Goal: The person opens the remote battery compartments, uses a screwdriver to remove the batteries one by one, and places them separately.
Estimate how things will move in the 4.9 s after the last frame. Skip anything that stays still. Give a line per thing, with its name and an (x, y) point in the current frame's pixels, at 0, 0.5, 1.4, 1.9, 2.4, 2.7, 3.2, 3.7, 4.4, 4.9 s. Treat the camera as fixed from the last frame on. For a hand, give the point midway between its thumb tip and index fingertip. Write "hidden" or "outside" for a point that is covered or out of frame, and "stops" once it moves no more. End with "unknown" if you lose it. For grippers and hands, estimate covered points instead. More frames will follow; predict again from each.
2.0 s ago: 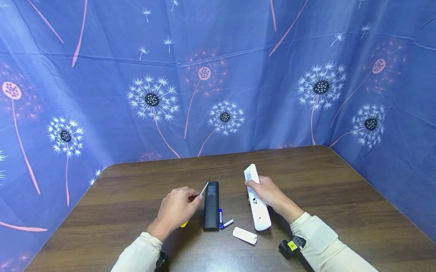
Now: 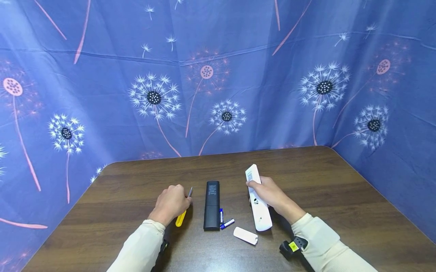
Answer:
white remote control: (258, 198) (258, 198) (258, 198) (259, 197) (259, 196) (261, 195) (266, 195) (265, 194) (265, 192) (260, 194)
left hand: (190, 205) (190, 205) (197, 200) (215, 201) (242, 210) (252, 221) (260, 238) stops
right hand: (253, 184) (253, 184) (253, 187) (255, 186) (257, 186) (258, 186) (264, 187) (264, 187) (266, 185) (262, 188)

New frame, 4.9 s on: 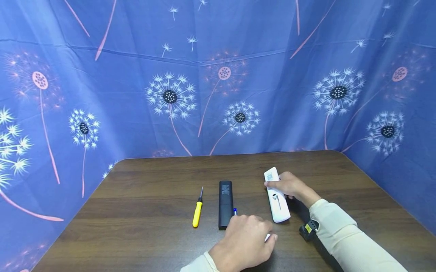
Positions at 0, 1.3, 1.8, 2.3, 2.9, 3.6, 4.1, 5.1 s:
left hand: (277, 241) (278, 240) (275, 245) (273, 242) (270, 245) (270, 246) (268, 244) (265, 246)
right hand: (276, 189) (289, 188) (280, 186) (262, 188) (245, 195) (236, 201) (234, 200) (229, 200)

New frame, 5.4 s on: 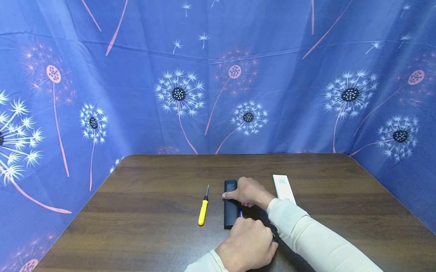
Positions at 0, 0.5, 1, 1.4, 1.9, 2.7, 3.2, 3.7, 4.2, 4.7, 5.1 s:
black remote control: (231, 204) (230, 204) (229, 204) (229, 201) (233, 197) (250, 188) (259, 187) (262, 188) (265, 190) (267, 189) (269, 186)
black battery cover: (231, 216) (230, 216) (229, 217) (227, 215) (230, 211) (245, 200) (254, 201) (257, 202) (264, 206) (268, 205) (269, 203)
left hand: (272, 250) (272, 250) (272, 249) (272, 249) (272, 249) (274, 246) (273, 246) (273, 245) (274, 244) (276, 239) (270, 233)
right hand: (236, 202) (235, 202) (234, 200) (234, 197) (237, 191) (256, 183) (266, 182) (269, 183) (266, 181) (267, 179) (271, 176)

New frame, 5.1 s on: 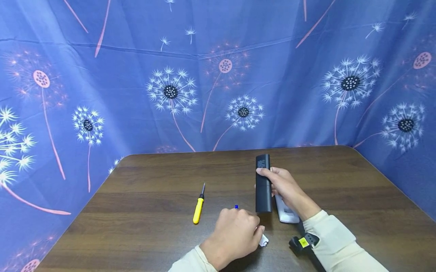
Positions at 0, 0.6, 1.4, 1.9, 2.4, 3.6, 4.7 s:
black remote control: (263, 184) (267, 185) (260, 190) (254, 192) stops
black battery cover: (263, 200) (267, 199) (259, 205) (251, 209) stops
left hand: (261, 232) (261, 225) (257, 207) (256, 200) (258, 199) (261, 195) (265, 198)
right hand: (265, 173) (264, 172) (256, 178) (249, 180) (250, 178) (252, 176) (253, 176)

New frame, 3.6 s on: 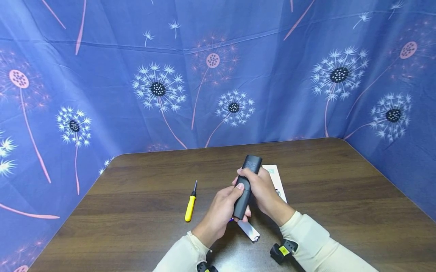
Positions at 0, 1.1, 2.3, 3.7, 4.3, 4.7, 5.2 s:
left hand: (251, 191) (254, 194) (255, 194) (246, 198) (248, 202) (246, 202) (244, 201)

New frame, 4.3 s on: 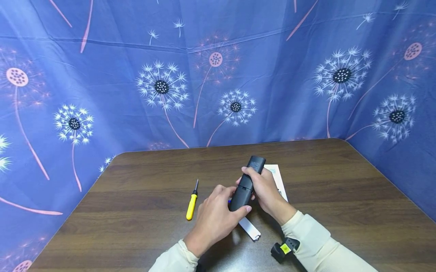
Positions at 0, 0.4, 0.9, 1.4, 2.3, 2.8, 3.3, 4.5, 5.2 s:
black battery cover: (240, 199) (239, 199) (237, 198) (234, 200) (227, 203) (221, 204) (218, 204) (216, 214) (217, 222)
left hand: (247, 200) (246, 199) (244, 199) (242, 199) (235, 202) (230, 202) (227, 203) (223, 215) (223, 225)

